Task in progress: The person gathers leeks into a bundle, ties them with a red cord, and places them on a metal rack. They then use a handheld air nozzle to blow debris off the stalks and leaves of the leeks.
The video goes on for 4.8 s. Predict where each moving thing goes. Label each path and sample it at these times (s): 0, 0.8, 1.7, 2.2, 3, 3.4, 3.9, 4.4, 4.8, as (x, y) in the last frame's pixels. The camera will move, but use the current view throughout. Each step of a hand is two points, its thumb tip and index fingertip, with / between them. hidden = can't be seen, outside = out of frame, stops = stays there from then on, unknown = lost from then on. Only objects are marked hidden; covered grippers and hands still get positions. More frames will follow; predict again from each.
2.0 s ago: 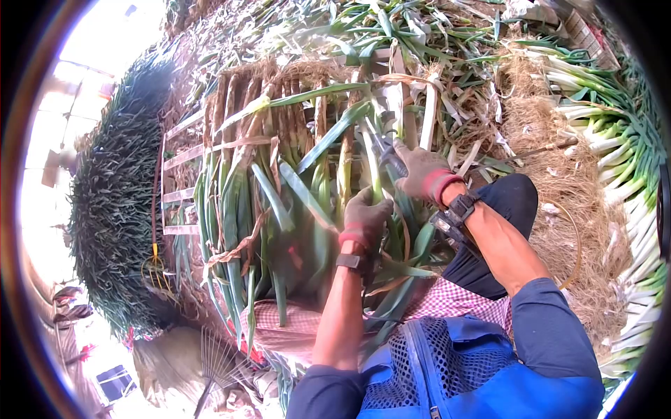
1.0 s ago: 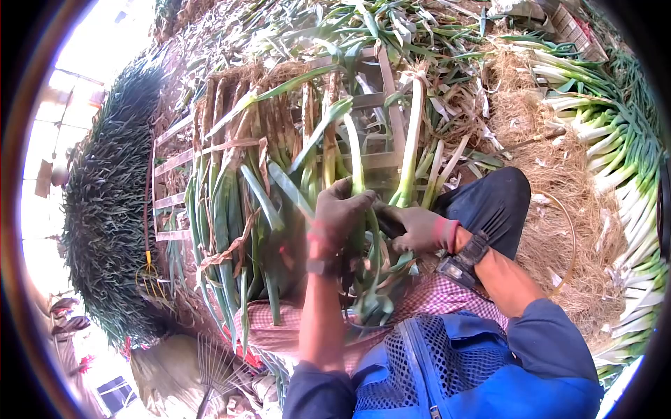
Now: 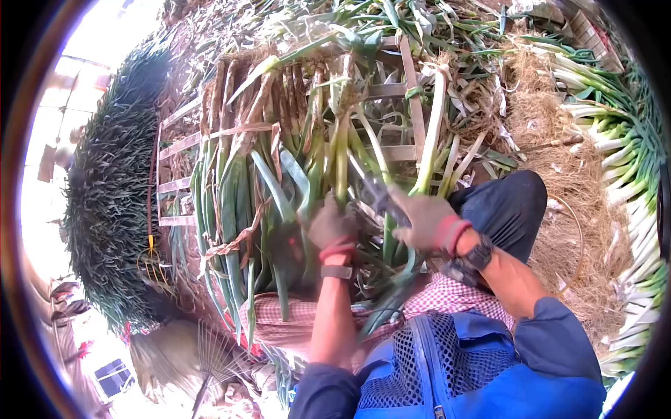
black air nozzle gun with metal tip: (380, 195) (375, 119) (405, 184) (435, 193) (420, 192) (413, 176) (408, 181) (410, 179) (370, 190)
thin leek: (386, 176) (386, 176) (386, 176) (386, 176) (382, 160) (386, 163) stops
thick leek with blue-green leaves: (341, 180) (362, 170) (350, 129) (411, 163) (414, 149) stops
loose green leaves with yellow ends: hidden hidden hidden hidden (355, 147) (368, 156) (359, 146) (254, 26) hidden
left hand: (353, 202)/(334, 196) (356, 196)/(350, 195) (333, 122)/(333, 130) (401, 191)/(390, 192) (382, 190)/(375, 192) (396, 192)/(388, 195) (380, 156)/(379, 157) outside/(234, 4) (330, 184)/(314, 165)
right hand: (400, 231)/(395, 183) (386, 143)/(389, 104) (418, 226)/(419, 170) (442, 230)/(448, 170) (431, 234)/(432, 179) (425, 205)/(426, 157) (421, 213)/(418, 165) (419, 208)/(421, 159) (393, 222)/(383, 172)

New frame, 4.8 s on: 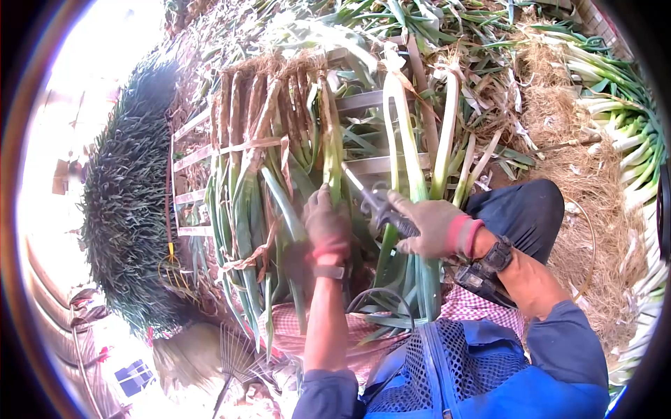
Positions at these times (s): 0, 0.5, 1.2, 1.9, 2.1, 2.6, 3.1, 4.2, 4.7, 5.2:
black air nozzle gun with metal tip: (381, 208) (352, 148) (367, 170) (403, 215) (406, 211) (404, 185) (391, 190) (435, 188) (368, 191) (338, 136)
leek with bright green neck: (332, 178) (332, 170) (333, 161) (344, 179) (345, 179) (382, 178) stops
straight white-stemmed leek: hidden hidden hidden (332, 168) (332, 168) (332, 168) (340, 160) (353, 167) stops
long blue-green leaf with brown tip: hidden hidden hidden hidden hidden hidden hidden (373, 105) (398, 78) (398, 78)
left hand: (341, 199)/(324, 181) (344, 192)/(328, 177) (342, 181)/(335, 168) (347, 196)/(331, 192) (350, 199)/(336, 196) (378, 193)/(364, 188) (330, 159)/(323, 145) (245, 27)/(251, 31) (336, 208)/(334, 200) (332, 173)/(327, 164)
right hand: (404, 241)/(394, 188) (370, 176)/(366, 132) (387, 200)/(381, 151) (419, 247)/(417, 193) (420, 246)/(416, 192) (418, 217)/(417, 164) (408, 228)/(404, 170) (420, 208)/(427, 154) (384, 222)/(380, 169) (356, 158)/(351, 120)

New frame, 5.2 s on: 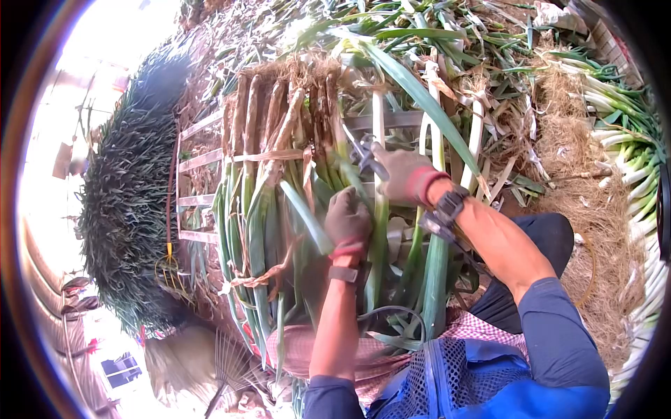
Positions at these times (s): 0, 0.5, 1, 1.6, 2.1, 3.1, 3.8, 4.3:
black air nozzle gun with metal tip: (367, 158) (370, 156) (395, 193) (390, 176) (393, 220) (385, 153) (382, 245) (376, 255)
pair of slender leeks: (344, 173) (328, 151) (357, 184) (369, 185) (353, 194) (353, 173) (359, 192) (359, 197)
left hand: (356, 196)/(351, 186) (344, 167)/(331, 154) (371, 199)/(360, 202) (384, 208)/(367, 203) (379, 220)/(380, 215) (356, 181)/(340, 177) (359, 202)/(345, 203) (366, 205)/(341, 207)
right hand: (385, 184)/(381, 142) (385, 182)/(376, 141) (407, 222)/(398, 169) (408, 208)/(402, 162) (412, 258)/(403, 204) (391, 179)/(395, 137) (399, 278)/(397, 225) (394, 288)/(392, 236)

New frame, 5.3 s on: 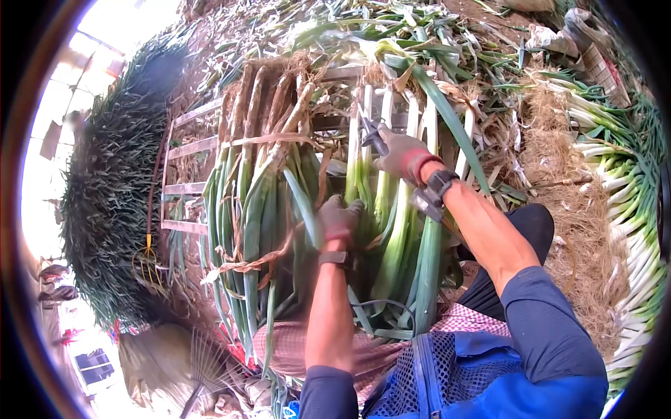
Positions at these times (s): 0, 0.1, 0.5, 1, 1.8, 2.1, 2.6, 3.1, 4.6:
black air nozzle gun with metal tip: (374, 138) (378, 156) (400, 244) (418, 222) (335, 236) (329, 220) (329, 136) (384, 218) (310, 210)
pair of slender leeks: (358, 178) (359, 180) (359, 184) (369, 188) (369, 188) (369, 188) (369, 188) (369, 188) hidden
thick leek with long leaves: (269, 170) (269, 170) (269, 170) (269, 170) (284, 185) (284, 188) (288, 187) (314, 182) (447, 198)
left hand: (359, 199)/(346, 195) (361, 199)/(346, 196) (355, 198)/(343, 204) (384, 229)/(378, 222) (293, 204)/(275, 195) (293, 203)/(273, 196) (297, 201)/(276, 199) (324, 198)/(303, 192) (278, 193)/(261, 194)
right hand: (378, 160)/(385, 122) (384, 178)/(385, 149) (418, 279)/(408, 227) (428, 259)/(431, 201) (355, 270)/(349, 215) (345, 255)/(349, 203) (335, 164)/(344, 126) (397, 258)/(395, 198) (326, 241)/(321, 192)

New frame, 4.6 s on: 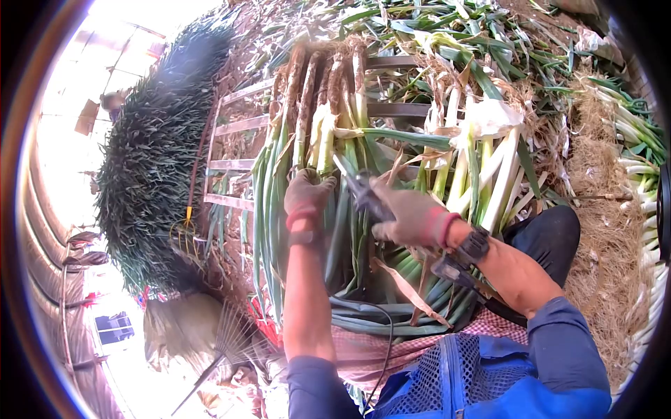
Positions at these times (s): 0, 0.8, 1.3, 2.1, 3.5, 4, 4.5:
black air nozzle gun with metal tip: (365, 196) (373, 137) (457, 217) (417, 131) (485, 215) (481, 200) (482, 197)
large leek with peeling skin: (324, 162) (338, 161) (396, 167) (399, 171) (445, 195) (419, 180) (435, 182)
left hand: (331, 176)/(313, 175) (350, 178)/(340, 172) (399, 184)/(378, 176) (401, 191)/(381, 182) (447, 211)/(438, 209) (429, 192)/(418, 186) (442, 198)/(435, 192)
right hand: (378, 229)/(377, 178) (381, 167)/(381, 129) (468, 259)/(467, 195) (423, 154)/(429, 125) (495, 255)/(501, 197) (484, 235)/(494, 183) (482, 236)/(493, 184)

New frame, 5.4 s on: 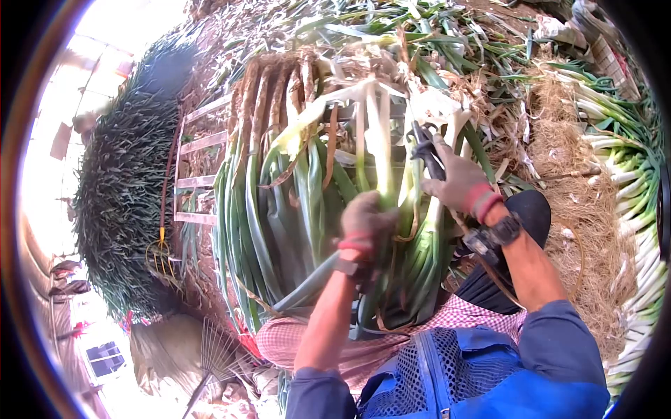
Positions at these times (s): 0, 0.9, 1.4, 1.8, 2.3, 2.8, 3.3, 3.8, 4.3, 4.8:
black air nozzle gun with metal tip: (427, 152) (376, 201) (402, 181) (400, 185) (379, 195) (366, 181) (336, 162) (311, 130) (317, 140) (354, 166)
large leek with peeling skin: (385, 189) (376, 150) stops
leek bunch with loose pale skins: (304, 155) (304, 155) (304, 155) (304, 155) (313, 147) (304, 160) (301, 160) (312, 174) (303, 167) (340, 189)
loose green leaf with dry tip: hidden (301, 131) (343, 118) (373, 50) (429, 45) stops
left hand: (397, 208)/(389, 204) (320, 169)/(296, 170) (346, 165)/(342, 166) (301, 134)/(284, 139) (333, 162)/(322, 169) (323, 178)/(317, 175) (310, 178)/(295, 170) (332, 198)/(310, 190) (323, 181)/(298, 179) (369, 210)/(339, 201)
right hand: (424, 181)/(441, 132) (396, 240)/(393, 183) (417, 224)/(415, 168) (413, 225)/(412, 169) (397, 232)/(391, 173) (389, 222)/(380, 167) (350, 189)/(348, 138) (319, 149)/(320, 115) (326, 166)/(328, 124) (370, 200)/(366, 148)

